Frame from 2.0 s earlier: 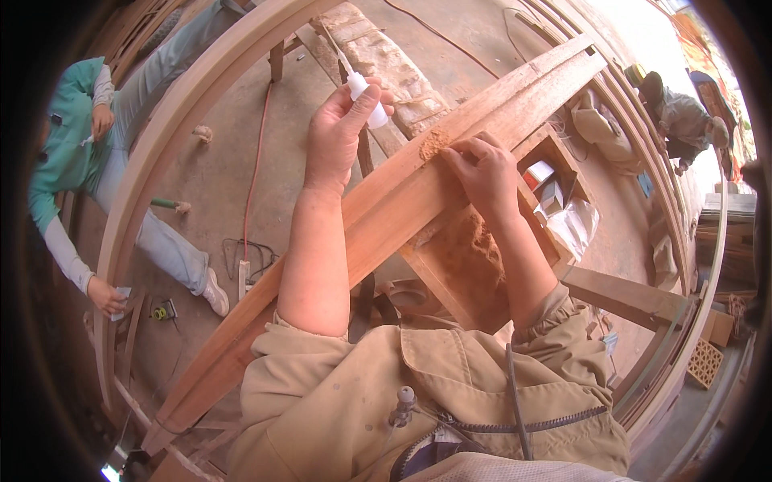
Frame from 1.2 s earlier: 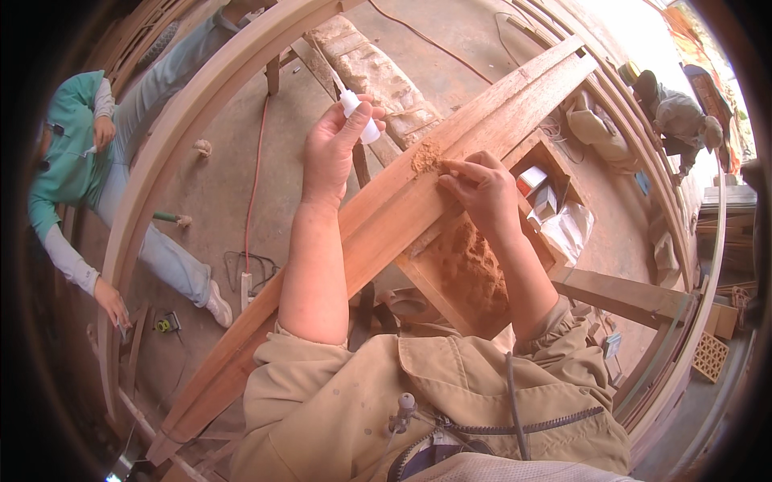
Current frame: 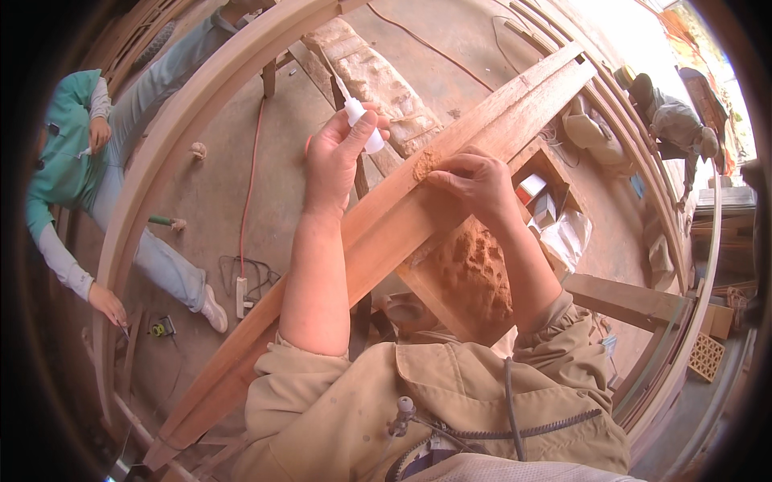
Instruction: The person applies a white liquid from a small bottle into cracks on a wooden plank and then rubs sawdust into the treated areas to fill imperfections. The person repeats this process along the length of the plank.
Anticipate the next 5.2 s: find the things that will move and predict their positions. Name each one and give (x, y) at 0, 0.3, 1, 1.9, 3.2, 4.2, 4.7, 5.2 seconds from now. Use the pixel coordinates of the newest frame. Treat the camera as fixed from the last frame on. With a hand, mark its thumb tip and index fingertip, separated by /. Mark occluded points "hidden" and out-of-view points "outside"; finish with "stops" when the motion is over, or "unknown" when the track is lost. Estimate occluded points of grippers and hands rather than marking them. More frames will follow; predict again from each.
right hand: (434, 177)/(442, 168) (429, 189)/(438, 178) (436, 170)/(448, 167) (433, 177)/(438, 172) (449, 195)/(432, 167) (419, 173)/(444, 189) (432, 168)/(450, 175) (434, 161)/(451, 171)

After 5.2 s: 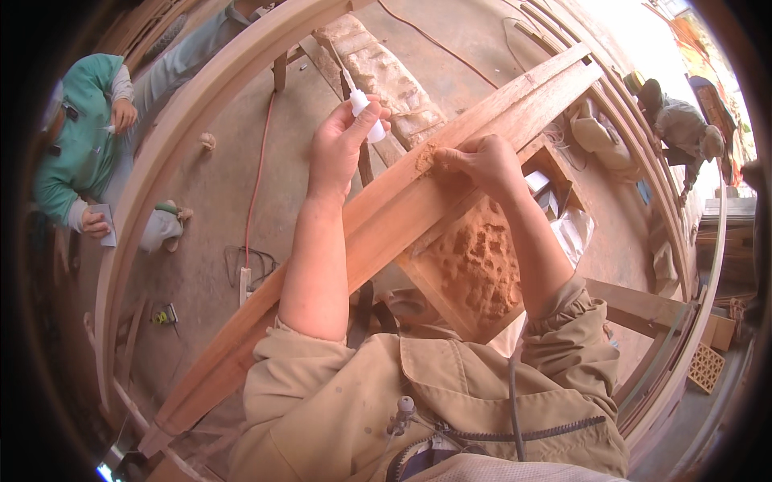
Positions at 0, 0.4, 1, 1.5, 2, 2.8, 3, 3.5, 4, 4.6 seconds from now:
right hand: (436, 154)/(453, 165) (447, 162)/(446, 149) (437, 167)/(431, 143) (430, 168)/(427, 146) (426, 175)/(424, 155) (429, 167)/(430, 125) (429, 162)/(431, 121) (421, 161)/(432, 119) (453, 118)/(449, 143) (437, 143)/(441, 137)

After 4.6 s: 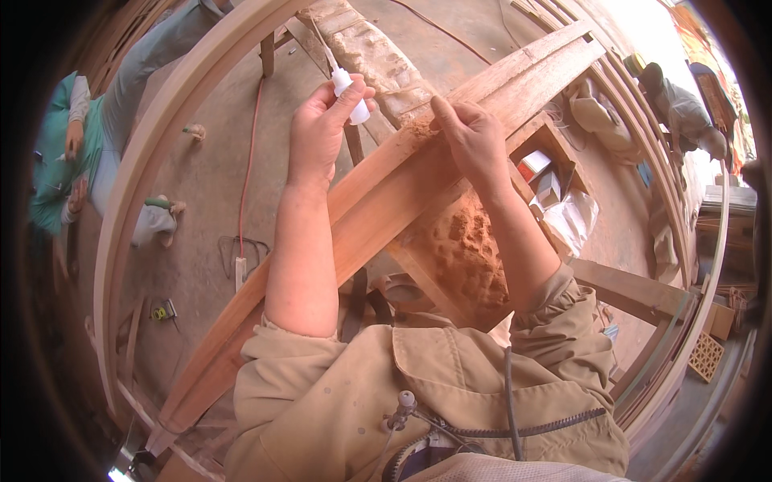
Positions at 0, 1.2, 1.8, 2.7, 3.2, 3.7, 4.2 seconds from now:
small white glue bottle: (349, 94) (349, 94) (347, 94) (346, 101) (357, 99) (359, 99) (373, 85)
left hand: (359, 82)/(362, 78) (358, 81)/(363, 79) (358, 82)/(361, 79) (358, 88)/(360, 86) (365, 89)/(368, 87) (369, 87)/(372, 86) (386, 82)/(386, 80)
right hand: (429, 121)/(434, 115) (419, 124)/(428, 108) (430, 136)/(431, 113) (415, 155)/(419, 129) (421, 157)/(417, 133) (428, 149)/(417, 130) (450, 133)/(441, 120)

